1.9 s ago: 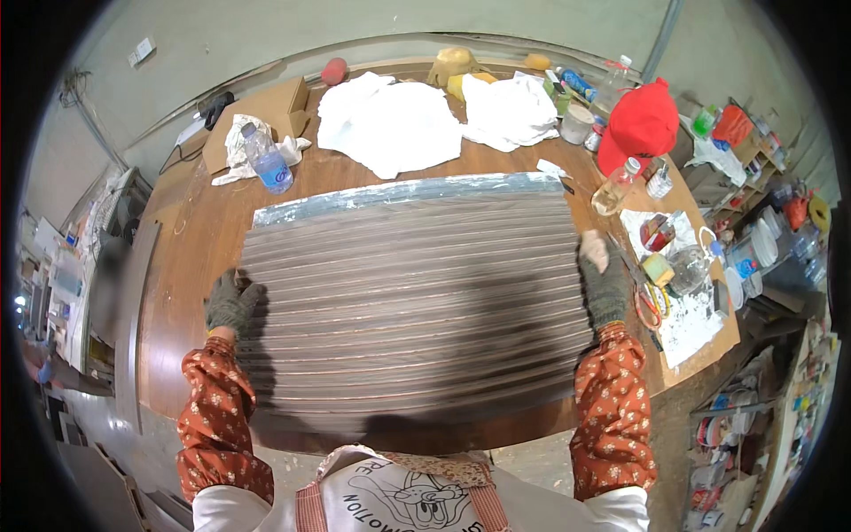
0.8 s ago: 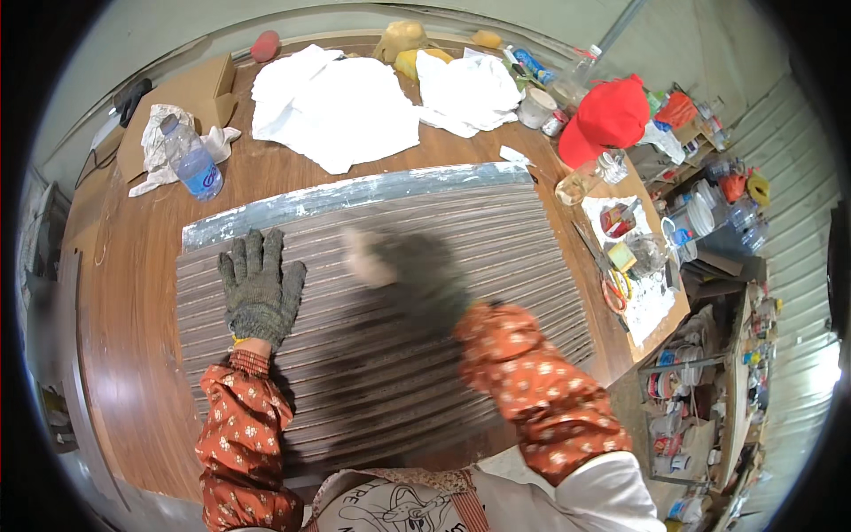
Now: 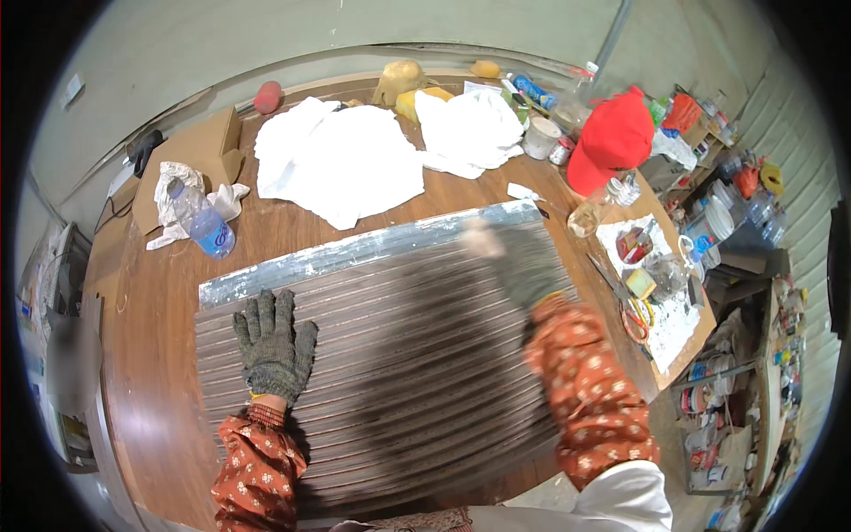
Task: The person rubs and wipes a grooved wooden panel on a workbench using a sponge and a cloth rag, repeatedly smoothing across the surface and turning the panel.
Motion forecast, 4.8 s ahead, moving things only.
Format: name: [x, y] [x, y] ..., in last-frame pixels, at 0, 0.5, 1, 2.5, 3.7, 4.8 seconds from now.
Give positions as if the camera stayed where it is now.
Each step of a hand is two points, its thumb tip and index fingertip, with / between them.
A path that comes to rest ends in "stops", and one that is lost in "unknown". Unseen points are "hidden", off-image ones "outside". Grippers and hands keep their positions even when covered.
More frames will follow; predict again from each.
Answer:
beige cloth rag: [479, 239] [338, 284] [533, 208] [447, 375] [562, 341] [629, 357]
right hand: [502, 237]/[503, 239] [357, 282]/[359, 273] [526, 214]/[529, 216] [435, 371]/[425, 334] [538, 349]/[539, 320] [569, 181]/[581, 171]

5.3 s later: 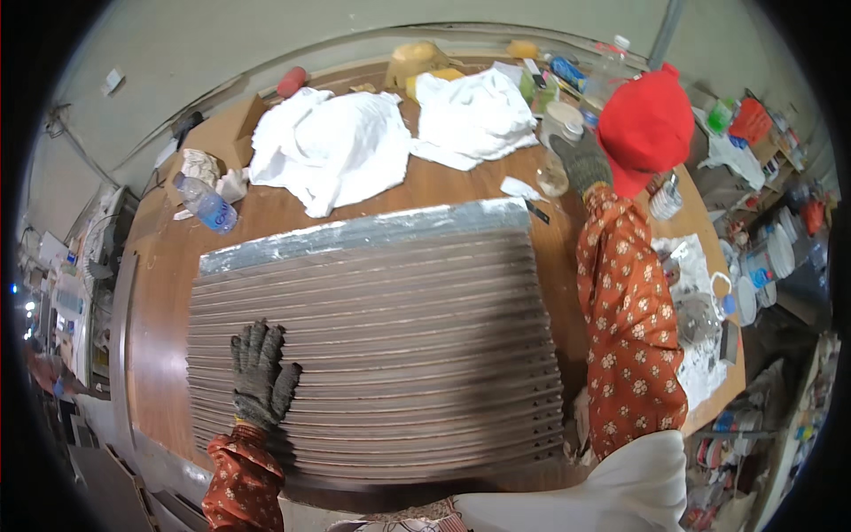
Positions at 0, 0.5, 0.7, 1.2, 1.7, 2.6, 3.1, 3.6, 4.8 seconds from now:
yellow sanding sponge: [647, 327] [647, 327] [639, 323] [640, 294] [511, 256] [407, 266] [464, 244] [556, 236] [491, 307]
right hand: [555, 133]/[574, 127] [647, 315]/[661, 277] [629, 347]/[650, 295] [630, 303]/[655, 258] [516, 266]/[520, 216] [424, 273]/[414, 229] [479, 251]/[489, 198] [555, 244]/[564, 198] [493, 313]/[509, 270]

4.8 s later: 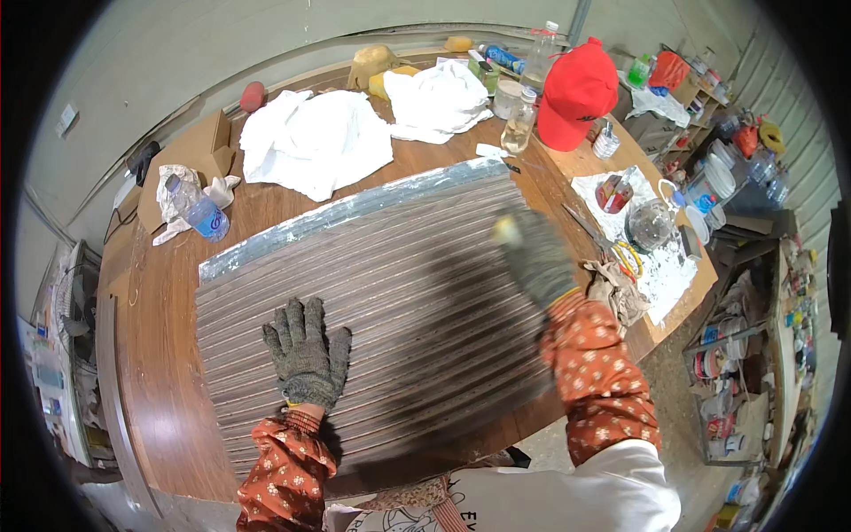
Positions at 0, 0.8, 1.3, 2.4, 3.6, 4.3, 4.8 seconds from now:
beige cloth rag: [616, 293] [616, 293] [616, 293] [616, 293] [566, 255] [443, 306] [375, 306]
yellow sanding sponge: [507, 231] [535, 207] [574, 235] [632, 222] [627, 230] [629, 222] [612, 223]
right hand: [504, 244]/[509, 205] [539, 219]/[543, 176] [561, 251]/[568, 208] [622, 232]/[646, 206] [573, 245]/[586, 216] [592, 239]/[600, 210] [615, 241]/[623, 195]

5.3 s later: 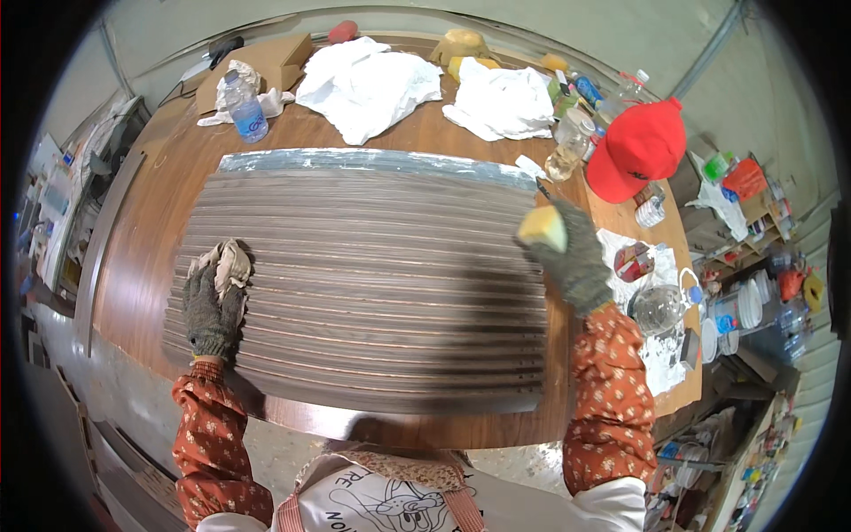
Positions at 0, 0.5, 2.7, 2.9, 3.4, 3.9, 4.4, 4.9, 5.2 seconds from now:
beige cloth rag: [227, 265] [232, 265] [239, 166] [257, 130] [298, 161] [263, 143] [181, 183] [163, 222] [297, 243]
yellow sanding sponge: [541, 229] [567, 232] [480, 284] [495, 194] [476, 159] [465, 157] [460, 160] [468, 158] [474, 157]
left hand: [231, 287]/[214, 256] [242, 287]/[220, 259] [249, 168]/[249, 177] [257, 135]/[250, 146] [293, 177]/[293, 157] [266, 155]/[264, 156] [192, 174]/[184, 185] [172, 218]/[166, 226] [268, 274]/[263, 251]
right hand: [532, 242]/[556, 202] [554, 242]/[573, 209] [484, 288]/[499, 269] [493, 192]/[500, 188] [471, 156]/[495, 167] [464, 157]/[489, 166] [457, 157]/[485, 164] [468, 157]/[496, 162] [473, 153]/[493, 159]

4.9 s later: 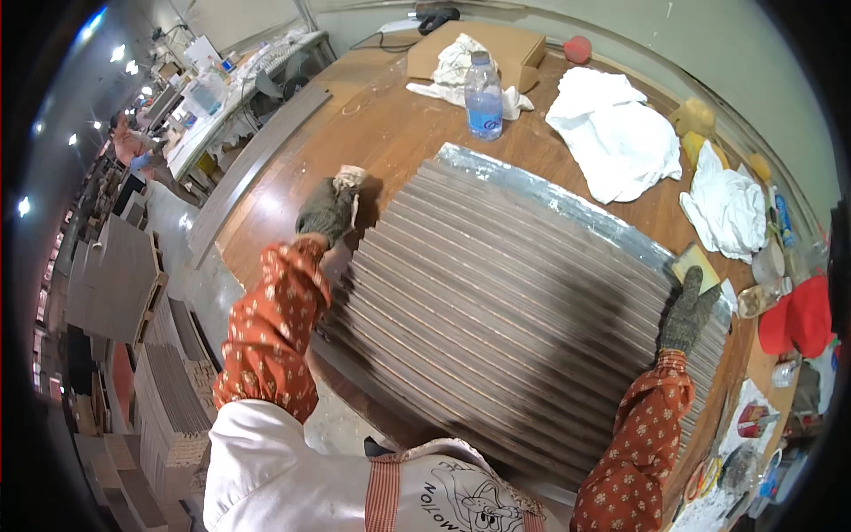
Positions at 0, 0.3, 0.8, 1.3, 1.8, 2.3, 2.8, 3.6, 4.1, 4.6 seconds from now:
beige cloth rag: [348, 186] [520, 293] [493, 337] [407, 315] [477, 396] [394, 337] [279, 271] [292, 296] stops
yellow sanding sponge: [694, 269] [699, 270] [699, 266] [701, 262] [714, 354] [630, 409] [612, 411] [368, 353] [359, 334] [338, 333]
left hand: [364, 189]/[351, 192] [477, 313]/[482, 288] [454, 343]/[453, 320] [397, 364]/[395, 326] [454, 428]/[466, 417] [392, 374]/[371, 341] [283, 286]/[271, 279] [360, 366]/[328, 324] [366, 365]/[334, 326] [351, 353]/[344, 333]
right hand: [697, 270]/[709, 278] [702, 270]/[708, 275] [702, 265]/[709, 269] [703, 260]/[706, 265] [717, 358]/[690, 332] [628, 427]/[639, 408] [603, 431]/[637, 394] [367, 371]/[372, 322] [364, 356]/[358, 303] [344, 353]/[343, 308]

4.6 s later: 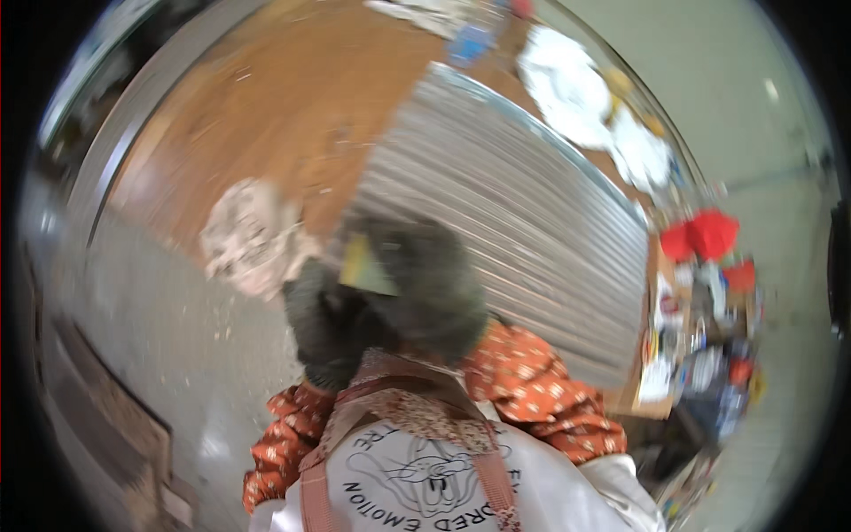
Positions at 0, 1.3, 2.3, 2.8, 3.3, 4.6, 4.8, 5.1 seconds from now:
yellow sanding sponge: [366, 265] [643, 375] [651, 342] [656, 326] [602, 290] [644, 255] [637, 250] hidden
left hand: [354, 294]/[331, 271] [486, 355]/[504, 317] [485, 353]/[500, 318] [482, 353]/[493, 317] [478, 353]/[491, 319] [484, 354]/[496, 319] [488, 356]/[494, 319] [496, 359]/[497, 323]
right hand: [370, 291]/[381, 226] [634, 373]/[658, 370] [639, 345]/[659, 336] [645, 328]/[664, 317] [600, 302]/[616, 270] [639, 265]/[655, 244] [634, 263]/[644, 239] [653, 282]/[671, 267]

